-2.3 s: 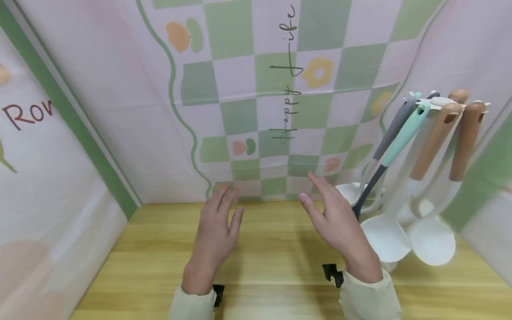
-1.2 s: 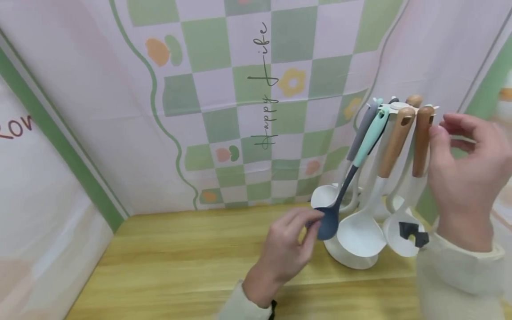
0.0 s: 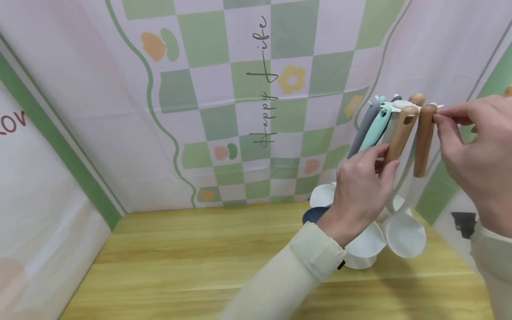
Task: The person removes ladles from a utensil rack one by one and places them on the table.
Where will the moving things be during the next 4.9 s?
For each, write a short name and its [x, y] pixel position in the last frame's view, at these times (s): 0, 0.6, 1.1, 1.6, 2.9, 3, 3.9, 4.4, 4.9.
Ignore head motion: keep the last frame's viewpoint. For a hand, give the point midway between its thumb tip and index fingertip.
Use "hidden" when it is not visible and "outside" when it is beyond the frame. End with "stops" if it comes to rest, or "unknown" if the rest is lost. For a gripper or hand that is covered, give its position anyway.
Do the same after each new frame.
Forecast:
large white ladle with wooden handle: [391, 158] [392, 160] [370, 201] [315, 208] [310, 251] [311, 252] [315, 258] stops
white rotating utensil rack: [384, 147] [386, 140] [386, 177] [377, 177] stops
left hand: [405, 152] [407, 154] [391, 161] [330, 167] [308, 208] [309, 210] [315, 222] stops
right hand: [457, 110] [456, 108] [423, 106] [424, 104] [425, 111] stops

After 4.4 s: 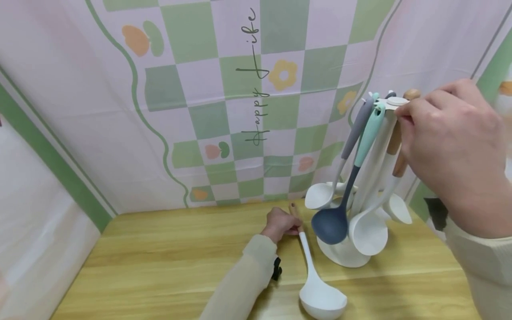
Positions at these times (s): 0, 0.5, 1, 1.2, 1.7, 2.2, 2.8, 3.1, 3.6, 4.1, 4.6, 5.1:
navy ladle with mint handle: [354, 175] [354, 175] [354, 175] [354, 175] [354, 175] [361, 176] [357, 176] [357, 175] [357, 174] [344, 175] [302, 182] [275, 198]
left hand: [310, 223] [310, 225] [308, 225] [308, 225] [333, 164] [384, 144] [385, 143] [385, 140] [385, 140] [368, 135] [323, 144] [292, 157]
right hand: [424, 109] [422, 106] [429, 104] [431, 106] [431, 107] [431, 105] [429, 105] [430, 104] [432, 105] [430, 104] [408, 102] [407, 115]

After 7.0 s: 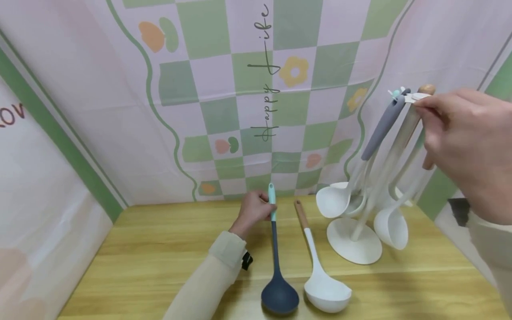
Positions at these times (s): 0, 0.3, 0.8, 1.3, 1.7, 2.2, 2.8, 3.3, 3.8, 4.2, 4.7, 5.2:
left hand: [284, 205] [284, 209] [290, 214] [287, 220] [285, 223] stops
right hand: [429, 97] [431, 96] [432, 97] [433, 101] [431, 100] [429, 99] [428, 100] [425, 98] [432, 100] [434, 101] [443, 103] [449, 106]

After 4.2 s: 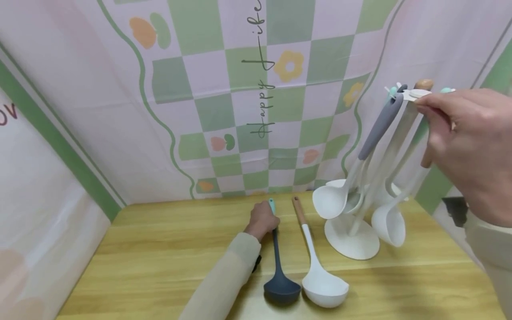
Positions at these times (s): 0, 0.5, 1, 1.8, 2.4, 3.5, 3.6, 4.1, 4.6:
navy ladle with mint handle: [277, 253] [278, 253] [276, 252] [276, 253] [279, 286] stops
white ladle with gray handle: [362, 158] [362, 158] [362, 158] [362, 158] [362, 158] [376, 169] stops
left hand: [283, 221] [283, 222] [283, 222] [283, 223] [304, 188] [394, 150] stops
right hand: [429, 95] [438, 98] [444, 100] [445, 102] stops

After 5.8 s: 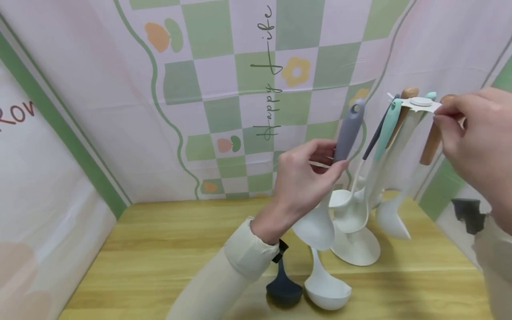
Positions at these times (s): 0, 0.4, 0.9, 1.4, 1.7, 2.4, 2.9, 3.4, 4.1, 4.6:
white ladle with gray handle: [334, 175] [309, 179] [268, 183] [232, 198] [232, 216] [241, 247] [243, 252] stops
left hand: [353, 155] [324, 156] [278, 160] [242, 170] [241, 183] [253, 214] [256, 223] stops
right hand: [449, 112] [427, 147] [404, 150] [401, 150] [401, 150] [401, 150] [401, 150] [401, 150] [394, 165] [392, 166]

